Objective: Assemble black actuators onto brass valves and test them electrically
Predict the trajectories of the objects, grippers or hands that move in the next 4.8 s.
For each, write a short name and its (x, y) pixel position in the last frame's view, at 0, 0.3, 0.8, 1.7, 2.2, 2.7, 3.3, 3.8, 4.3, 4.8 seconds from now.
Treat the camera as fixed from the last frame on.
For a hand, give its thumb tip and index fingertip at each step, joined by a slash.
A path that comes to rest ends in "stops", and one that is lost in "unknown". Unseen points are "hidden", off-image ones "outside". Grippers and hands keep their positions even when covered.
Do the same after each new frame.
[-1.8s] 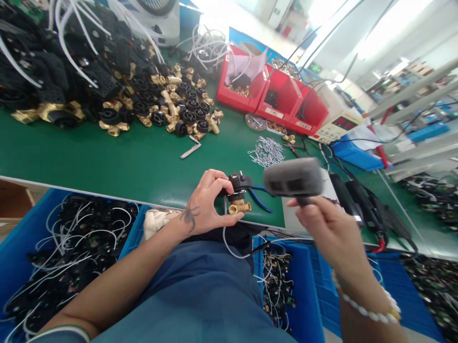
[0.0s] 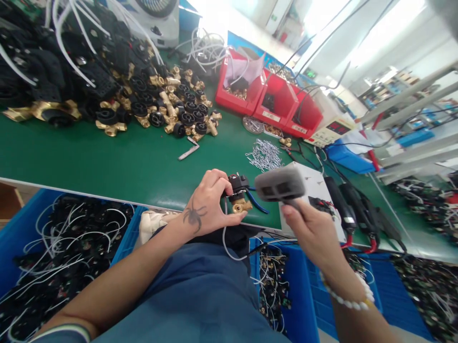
grey mallet with black handle: (282, 188) (264, 192) (353, 175) (262, 195) (338, 184) (257, 194) (223, 139) (219, 150) stops
black actuator with brass valve: (239, 191) (237, 189) (240, 190) (236, 191) (240, 191) (234, 188) (199, 176) (229, 199) (223, 185) (262, 200)
left hand: (240, 208)/(231, 196) (241, 208)/(232, 197) (241, 208)/(231, 198) (240, 207)/(229, 199) (240, 208)/(228, 198) (239, 205)/(228, 197) (205, 199)/(180, 188) (231, 220)/(215, 201) (226, 202)/(211, 185) (269, 243)/(255, 208)
right hand: (284, 202)/(289, 220) (275, 205)/(287, 224) (318, 196)/(305, 217) (266, 210)/(280, 227) (299, 197)/(299, 222) (259, 208)/(273, 225) (223, 148)/(222, 140) unknown

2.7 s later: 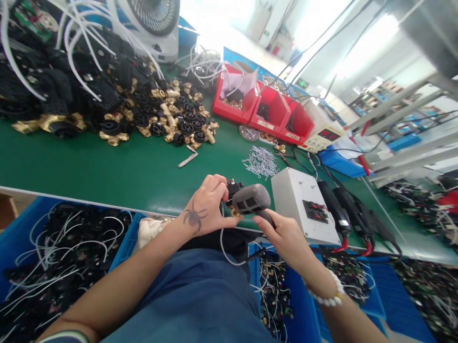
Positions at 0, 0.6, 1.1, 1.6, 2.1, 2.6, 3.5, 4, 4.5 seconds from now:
grey mallet with black handle: (254, 201) (221, 150) (217, 160) stops
black actuator with brass valve: (232, 195) (199, 185) (228, 206) (222, 192) (258, 207) (268, 210) (248, 206) (253, 211) (252, 210)
left hand: (237, 212)/(226, 204) (205, 206)/(181, 196) (230, 227)/(214, 208) (225, 209)/(210, 193) (266, 248)/(252, 214) (258, 216)/(262, 218) (255, 191)/(245, 188) (254, 194)/(248, 192) (259, 212)/(243, 190)
right hand: (256, 215)/(270, 231) (222, 158)/(220, 150) unknown

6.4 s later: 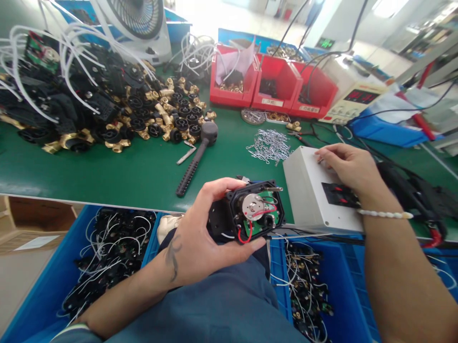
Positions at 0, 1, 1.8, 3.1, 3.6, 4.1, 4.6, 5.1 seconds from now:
black actuator with brass valve: (250, 212) (241, 193) (248, 198) (240, 203) (240, 206) (228, 190) (202, 181) (174, 195)
left hand: (259, 239)/(247, 186) (223, 177)/(243, 176) (247, 219)/(229, 169) (241, 224)/(233, 179) (245, 225)/(233, 178) (225, 187)/(219, 165) (184, 171)/(212, 170) (188, 166)/(210, 181)
right hand: (319, 152)/(314, 157) (322, 149)/(319, 159) (306, 179)/(312, 173) (268, 202)/(263, 204) (265, 211)/(264, 216) (311, 162)/(316, 154) (314, 158)/(313, 157) (314, 157)/(313, 157)

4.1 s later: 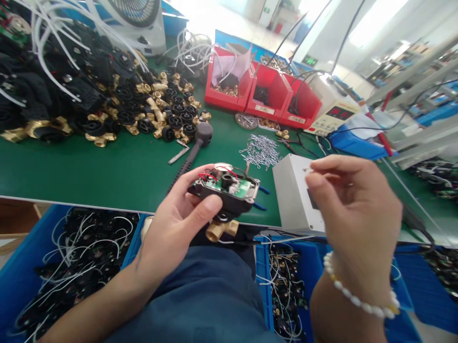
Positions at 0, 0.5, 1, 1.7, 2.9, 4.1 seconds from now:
black actuator with brass valve: (226, 195) (198, 184) (168, 198) hidden (226, 196) (227, 194)
white test lead with black connector: (249, 247) (249, 247) (249, 247) (249, 247) (252, 253) (246, 257)
left hand: (225, 193)/(217, 169) (179, 172)/(212, 175) (185, 168)/(208, 185) unknown
right hand: (304, 171)/(309, 165) (301, 166)/(300, 164) (300, 165)/(300, 165) (304, 159)/(303, 165) (248, 260)/(239, 252) (241, 260)/(232, 256)

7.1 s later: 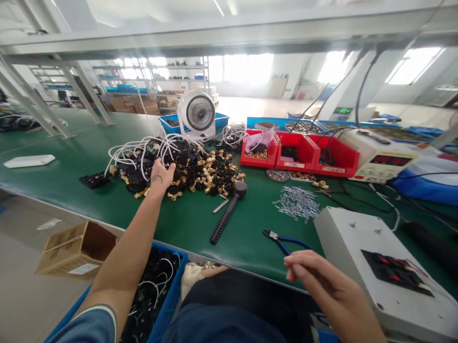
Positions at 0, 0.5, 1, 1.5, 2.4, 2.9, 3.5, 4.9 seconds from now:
black actuator with white cable: (167, 160) (219, 195) (254, 222) (239, 216) (248, 227) (247, 229) (241, 223) (241, 223)
white test lead with black connector: hidden hidden hidden hidden (344, 329) (334, 323) (337, 287) (322, 297)
left hand: (175, 159)/(171, 158) (208, 168)/(211, 176) (250, 217)/(246, 210) unknown
right hand: (294, 264)/(285, 265) (242, 279)/(233, 269) (274, 236)/(266, 222) (258, 284)/(249, 267) (339, 317)/(335, 320) (324, 313)/(322, 321) (365, 306)/(335, 277) (340, 293)/(313, 286)

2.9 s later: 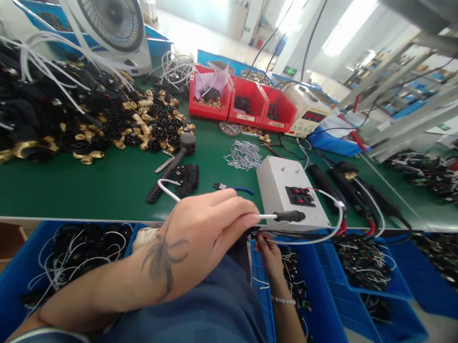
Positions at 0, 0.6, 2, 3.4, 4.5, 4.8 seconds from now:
black actuator with white cable: (188, 178) (186, 176) (187, 176) (201, 182) (231, 215) (227, 223)
white test lead with black connector: (262, 235) (271, 215) (258, 225) (239, 241) stops
left hand: (258, 214)/(261, 222) (224, 234)/(228, 229) (218, 232)/(227, 225) (200, 188)/(193, 181) (212, 227)/(212, 198) (201, 208)/(206, 213)
right hand: (257, 232)/(255, 236) (289, 224)/(270, 207) (271, 218)/(252, 219) (291, 162)/(288, 162) (221, 233)/(242, 194) (215, 244)/(234, 201)

